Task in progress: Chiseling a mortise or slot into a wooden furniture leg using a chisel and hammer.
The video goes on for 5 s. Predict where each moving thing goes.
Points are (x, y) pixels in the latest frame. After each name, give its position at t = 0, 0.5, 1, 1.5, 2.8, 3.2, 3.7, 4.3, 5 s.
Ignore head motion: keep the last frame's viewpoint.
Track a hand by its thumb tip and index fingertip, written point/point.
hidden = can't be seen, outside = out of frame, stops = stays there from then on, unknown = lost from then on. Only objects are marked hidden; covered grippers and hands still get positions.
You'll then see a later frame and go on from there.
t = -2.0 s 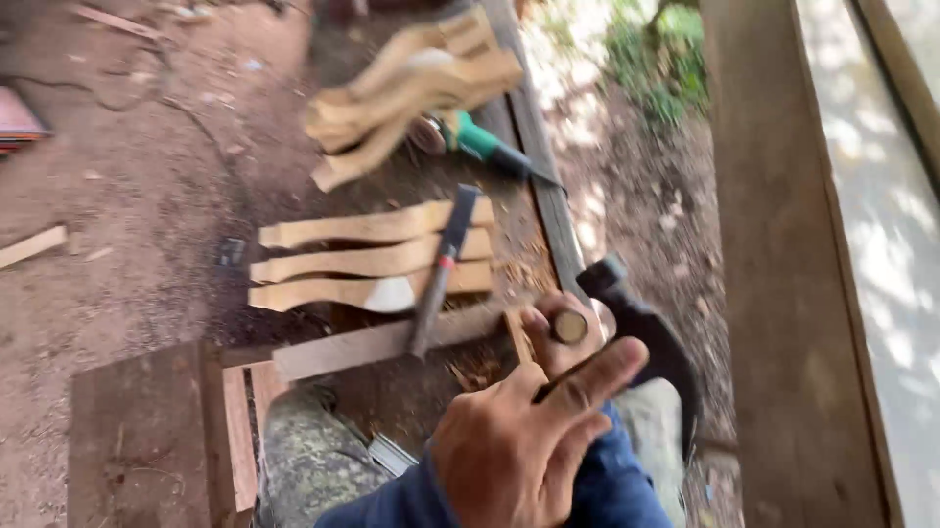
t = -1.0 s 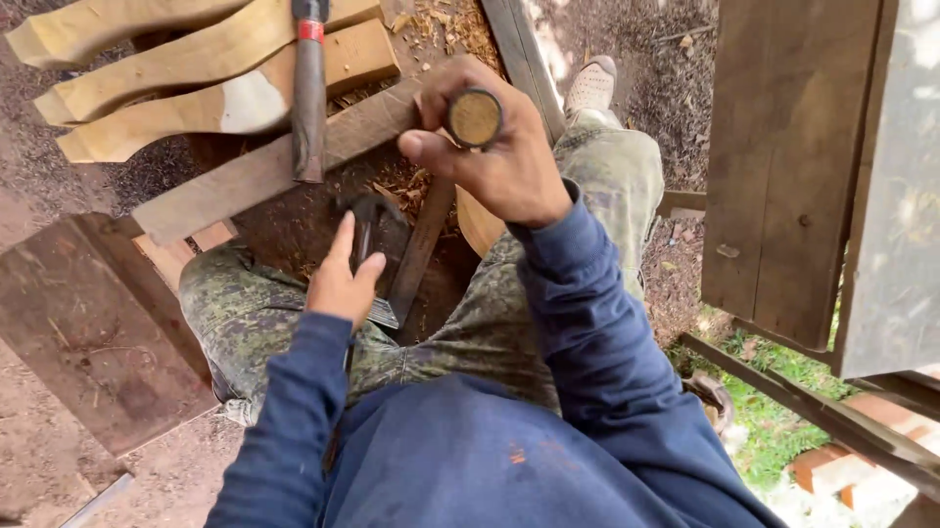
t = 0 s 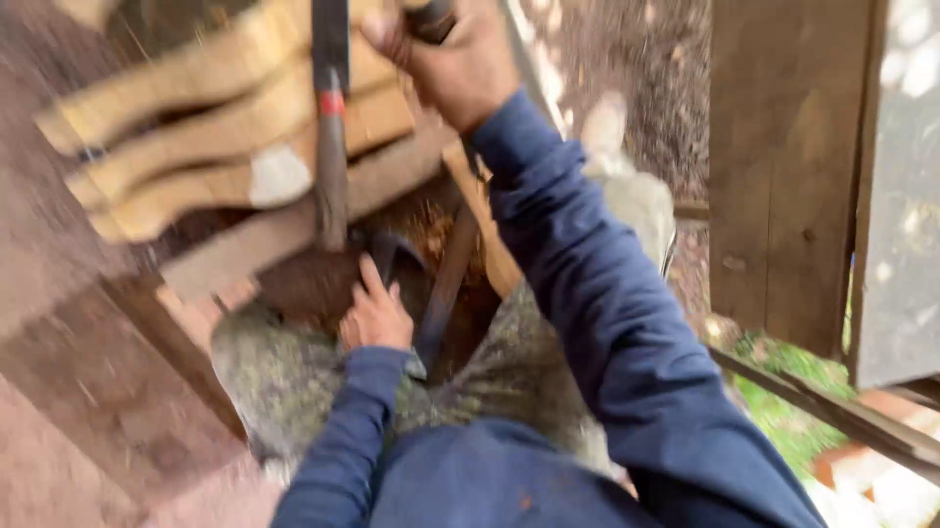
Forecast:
claw hammer: (382, 264) (384, 272) (378, 278) (346, 306) (353, 290) (357, 292) (361, 289) stops
narrow chisel with metal-ringed handle: (429, 21) (508, 236) (509, 176) (434, 260) (428, 282) stops
wide chisel with red band: (332, 110) (332, 110) (332, 110) (332, 110) (245, 132) (701, 142) (708, 145) (700, 157) (674, 166)
left hand: (396, 285)/(360, 255) (396, 296)/(359, 266) (390, 301)/(355, 270) (367, 335)/(332, 307) (370, 312)/(335, 292) stops
right hand: (368, 42)/(397, 48) (492, 265)/(522, 238) (479, 240)/(500, 178) (396, 356)/(402, 347) (291, 151)/(227, 98) (838, 191)/(699, 107) (780, 218)/(658, 118) (764, 224)/(652, 126) (725, 244)/(622, 140)

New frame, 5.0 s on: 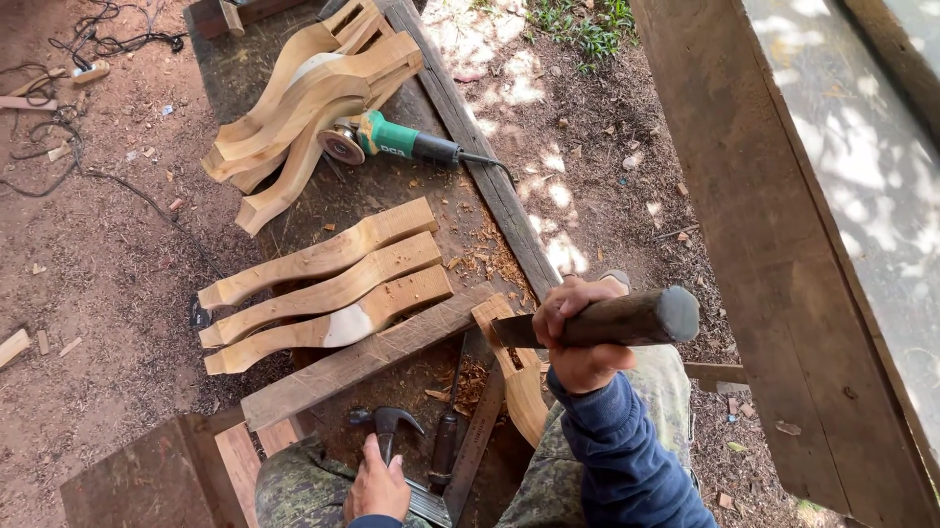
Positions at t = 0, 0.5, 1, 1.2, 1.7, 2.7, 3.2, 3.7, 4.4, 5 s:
claw hammer: (386, 431) (386, 428) (392, 434) (401, 405) (538, 455) (487, 477) (559, 421) (511, 374) (389, 459) (399, 463)
wide chisel with red band: (595, 323) (578, 325) (555, 339) (539, 348) (527, 320) (517, 321) (507, 317) (529, 313) (558, 309) (552, 309)
left hand: (396, 458)/(366, 435) (396, 455)/(367, 433) (397, 453)/(371, 416) (402, 451)/(385, 388) outside/(494, 457) outside/(494, 462) (494, 508)/(521, 391) (496, 456)/(511, 357) (381, 499)/(369, 438) (396, 502)/(379, 445)
right hand: (632, 370)/(569, 308) (607, 373)/(549, 313) (594, 386)/(531, 329) (571, 402)/(506, 335) (530, 383)/(487, 336) (513, 362)/(476, 325) (507, 383)/(486, 345) (547, 297)/(505, 304) (613, 350)/(530, 324) (595, 345)/(524, 320)

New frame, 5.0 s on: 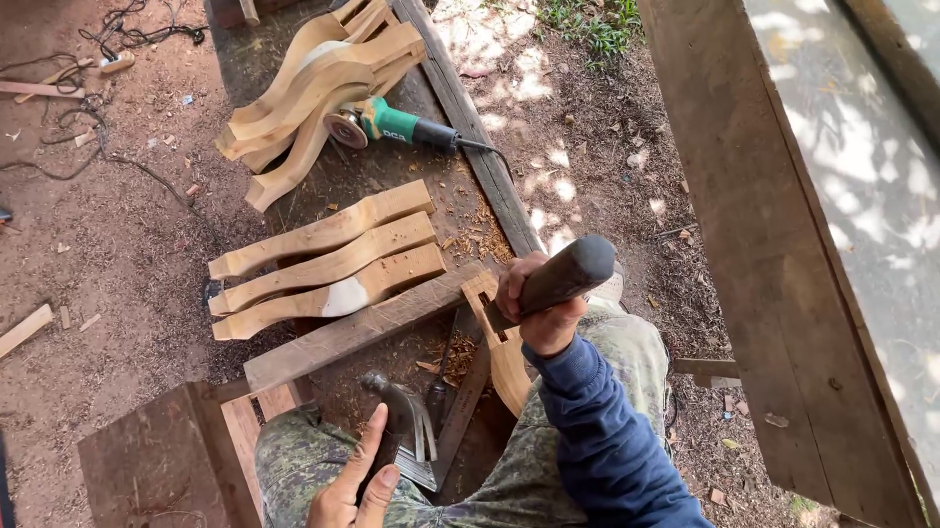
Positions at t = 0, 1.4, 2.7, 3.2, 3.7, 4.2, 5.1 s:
claw hammer: (397, 425) (434, 364) (555, 327) (556, 341) (506, 332) (455, 333) (476, 336)
wide chisel with red band: (546, 285) (540, 294) hidden hidden (553, 279) (567, 312) (548, 311)
left hand: (391, 460)/(378, 408) (415, 429)/(415, 337) (520, 393)/(548, 307) (515, 412)/(549, 321) (466, 412)/(484, 313) (436, 399)/(437, 321) (451, 404)/(456, 324)
right hand: (581, 311)/(517, 291) (577, 329)/(511, 305) (537, 313)/(498, 316) (535, 346)/(507, 302) (585, 330)/(535, 291) (608, 346)/(530, 326) (554, 311)/(515, 331)

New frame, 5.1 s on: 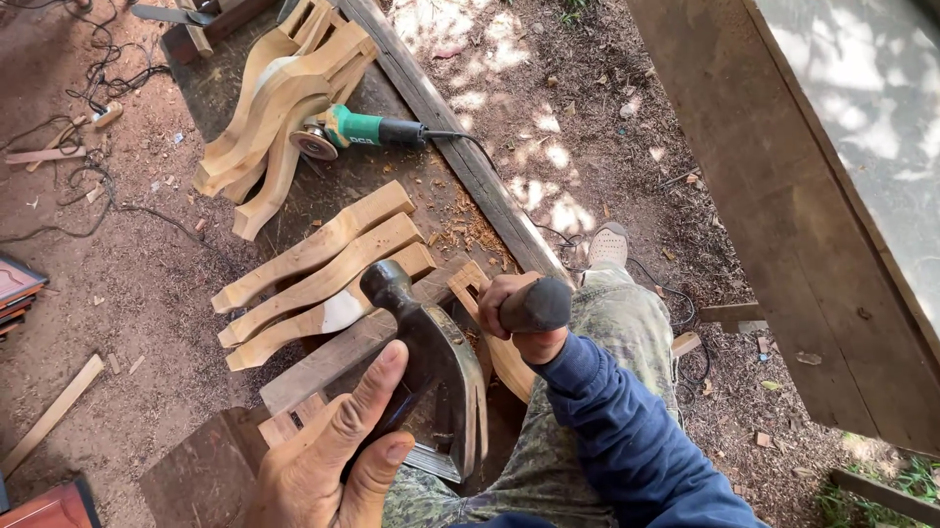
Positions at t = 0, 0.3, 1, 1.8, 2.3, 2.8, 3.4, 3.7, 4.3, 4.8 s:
claw hammer: (423, 364) (473, 368) (443, 347) (383, 395) (495, 361) (533, 338) (499, 385) (501, 374) (475, 380) (502, 351)
wide chisel with red band: (527, 307) (526, 314) (520, 292) (538, 302) (552, 301) hidden hidden hidden (522, 312) hidden
left hand: (404, 440)/(400, 355) (442, 459)/(436, 360) (419, 420)/(418, 342) (381, 443)/(361, 388) (457, 447)/(457, 353) (504, 418)/(529, 328) (461, 453)/(471, 364) (474, 459)/(482, 357) (440, 460)/(438, 369) (467, 434)/(475, 346)
right hand: (528, 309)/(501, 330) (531, 334)/(509, 323) (525, 323)/(492, 315) (584, 325)/(503, 321) (566, 338)/(500, 325) (527, 348)/(489, 319) (509, 353)/(471, 320) (492, 342)/(457, 311) (506, 334)/(484, 317) (518, 350)/(477, 294)

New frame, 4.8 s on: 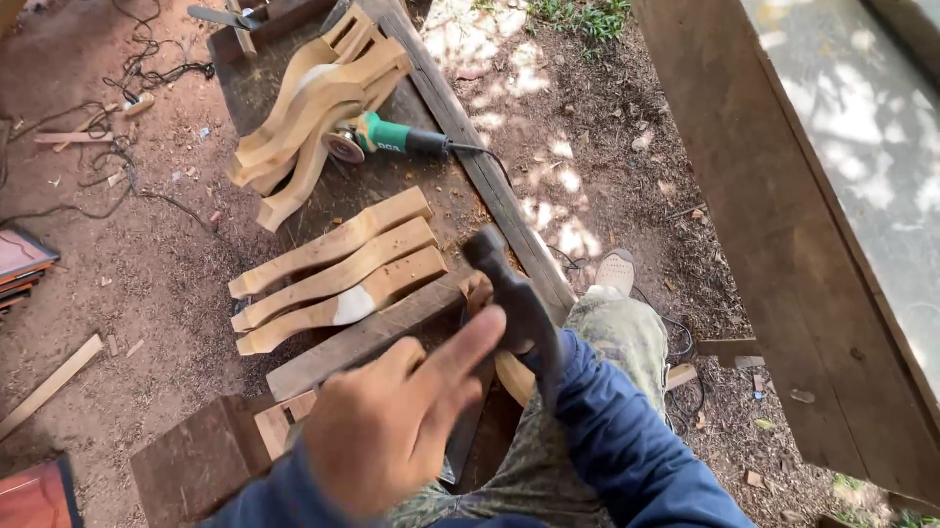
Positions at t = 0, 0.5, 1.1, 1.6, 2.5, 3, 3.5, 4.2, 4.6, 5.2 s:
claw hammer: (511, 320) (501, 323) (510, 342) (453, 351) (393, 415) (401, 407) (403, 411) (398, 394) (398, 402) (401, 402)
wide chisel with red band: hidden hidden hidden (541, 275) (599, 278) (567, 255) (550, 291) (491, 293) (494, 304) (516, 307)
left hand: (473, 394)/(487, 313) (461, 388)/(477, 300) (465, 395)/(472, 313) (422, 426)/(415, 332) (399, 439)/(379, 412) (409, 433)/(384, 397) (409, 435)/(386, 402) (408, 426)/(385, 392) (404, 422)/(381, 387) (409, 430)/(388, 394)
right hand: (520, 340)/(485, 286) (521, 333)/(475, 301) (504, 299)/(481, 302) (582, 283)/(516, 292) (646, 302)/(560, 293) (538, 289)/(542, 245) (502, 305)/(520, 285) (447, 309)/(468, 304) (449, 305)/(469, 302) (472, 313)/(486, 311)

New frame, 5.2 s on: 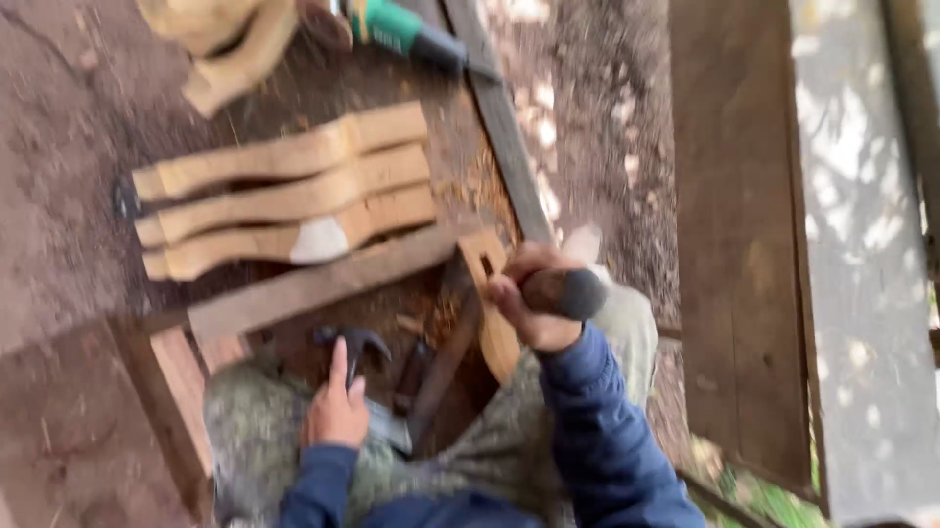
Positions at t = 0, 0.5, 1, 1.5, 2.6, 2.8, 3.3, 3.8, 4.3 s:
claw hammer: (351, 352) (354, 357) (355, 353) (362, 351) (696, 367) (655, 376) (627, 362) (626, 362) (654, 366)
wide chisel with red band: (555, 292) (707, 281) (650, 273) (634, 288) (557, 293) (547, 293) (549, 288) (550, 283) (552, 277)
left hand: (358, 384)/(336, 341) (364, 388)/(337, 346) (360, 384)/(333, 341) (366, 384)/(339, 341) (582, 445)/(619, 324) (583, 445)/(645, 347) (571, 464)/(616, 344) (556, 446)/(597, 323) (556, 425)/(634, 329)
right hand: (499, 288)/(517, 289) (705, 285)/(680, 239) (600, 268)/(621, 250) (579, 272)/(608, 257) (494, 300)/(513, 305) (492, 292)/(511, 302) (548, 259)/(547, 227) (525, 263)/(525, 227) (498, 252)/(515, 264)

